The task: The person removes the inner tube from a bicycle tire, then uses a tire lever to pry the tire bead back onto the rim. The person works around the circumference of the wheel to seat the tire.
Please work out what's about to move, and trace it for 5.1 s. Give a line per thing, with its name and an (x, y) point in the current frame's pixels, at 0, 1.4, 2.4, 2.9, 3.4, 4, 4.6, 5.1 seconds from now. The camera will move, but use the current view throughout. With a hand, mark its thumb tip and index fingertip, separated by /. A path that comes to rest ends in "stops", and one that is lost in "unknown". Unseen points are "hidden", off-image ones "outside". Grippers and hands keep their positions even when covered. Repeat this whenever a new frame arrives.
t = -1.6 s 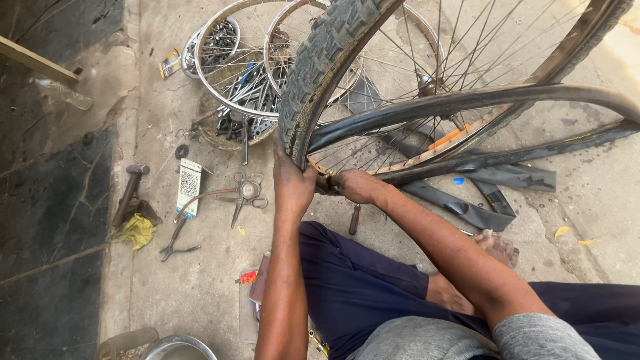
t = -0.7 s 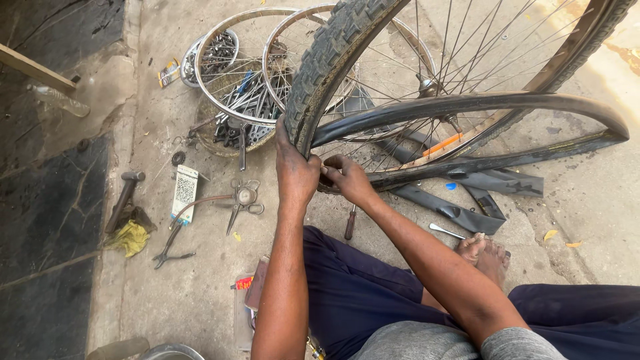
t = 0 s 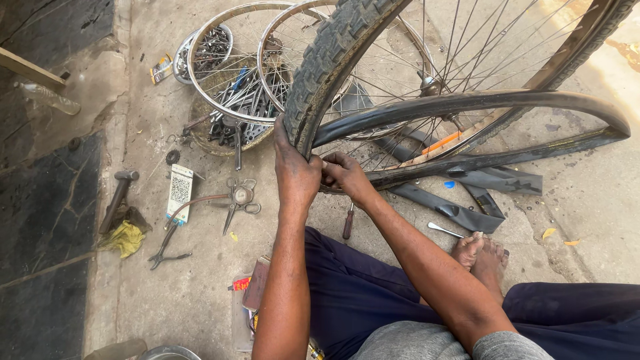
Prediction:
bicycle wheel with knobby tire: (430, 82) (440, 77) (442, 82) (444, 83) (442, 82) (444, 82) (445, 77) (449, 76)
left hand: (312, 159)/(273, 118) (324, 150)/(285, 106) (330, 152)/(292, 108) (332, 152)/(293, 109) (336, 152)/(294, 108) stops
right hand: (324, 164)/(322, 163) (331, 164)/(328, 160) (339, 160)/(336, 154) (335, 158)/(333, 155) (337, 158)/(333, 157) (339, 161)/(333, 158) (342, 162)/(336, 158) (341, 164)/(337, 162)

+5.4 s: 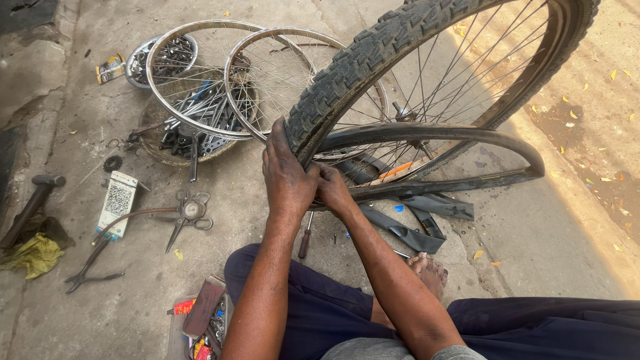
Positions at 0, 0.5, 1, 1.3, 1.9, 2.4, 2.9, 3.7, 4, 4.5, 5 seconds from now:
bicycle wheel with knobby tire: (414, 108) (413, 109) (412, 108) (411, 106) (411, 108) (410, 109) (408, 109) (407, 109) (402, 110) (379, 100) (373, 98)
black inner tube loop: (424, 133) (423, 132) (423, 133) (424, 131) (425, 132) (424, 135) (423, 133) (422, 133) (413, 139) (399, 132) (384, 137)
left hand: (314, 165)/(278, 118) (315, 165)/(277, 119) (313, 164)/(277, 119) (314, 166)/(275, 119) (315, 166)/(277, 121) (315, 164)/(278, 120) (315, 166)/(278, 121) (310, 169)/(264, 146) (285, 184)/(257, 174) (269, 196)/(245, 183) (268, 202)/(246, 188)
right hand: (310, 175)/(303, 173) (310, 177)/(303, 173) (309, 173)/(302, 171) (310, 175)/(304, 169) (307, 172)/(302, 169) (309, 174)/(302, 167) (309, 173)/(305, 174) (315, 170)/(310, 169) (304, 170)/(302, 173) (297, 189)/(298, 191) outside

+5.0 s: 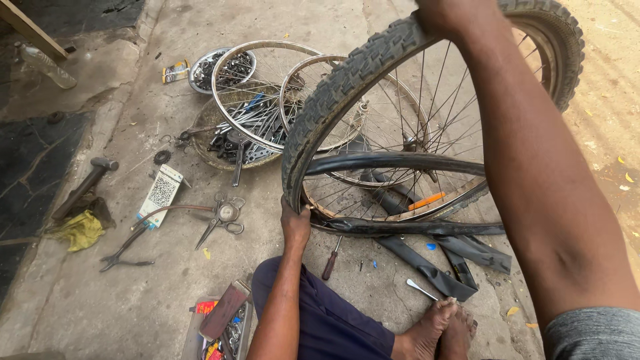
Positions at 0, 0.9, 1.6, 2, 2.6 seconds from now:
bicycle wheel with knobby tire: (420, 125) (391, 136) (393, 137) (389, 137) (386, 140)
black inner tube loop: (425, 162) (382, 179) stops
left hand: (305, 209)/(287, 193) (287, 208)/(280, 208) stops
right hand: (408, 3)/(417, 8) (318, 50)/(323, 46) (334, 46)/(337, 47) (330, 47)/(334, 49) (322, 49)/(331, 51)

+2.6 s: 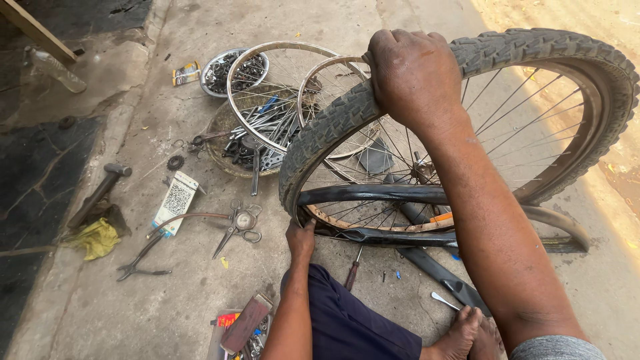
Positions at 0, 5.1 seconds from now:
bicycle wheel with knobby tire: (428, 148) (437, 164)
black inner tube loop: (425, 194) (441, 205)
left hand: (313, 219)/(303, 216) (307, 232)/(303, 225)
right hand: (371, 53)/(382, 55) (399, 74)/(404, 74)

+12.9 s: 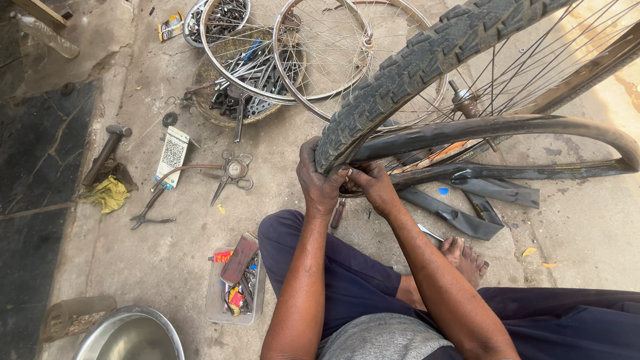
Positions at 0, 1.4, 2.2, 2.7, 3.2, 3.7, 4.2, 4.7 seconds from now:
right hand: (347, 170)/(345, 170) (349, 172)/(345, 172) (351, 166)/(347, 172) (357, 160)/(351, 166) (349, 166)/(347, 172) stops

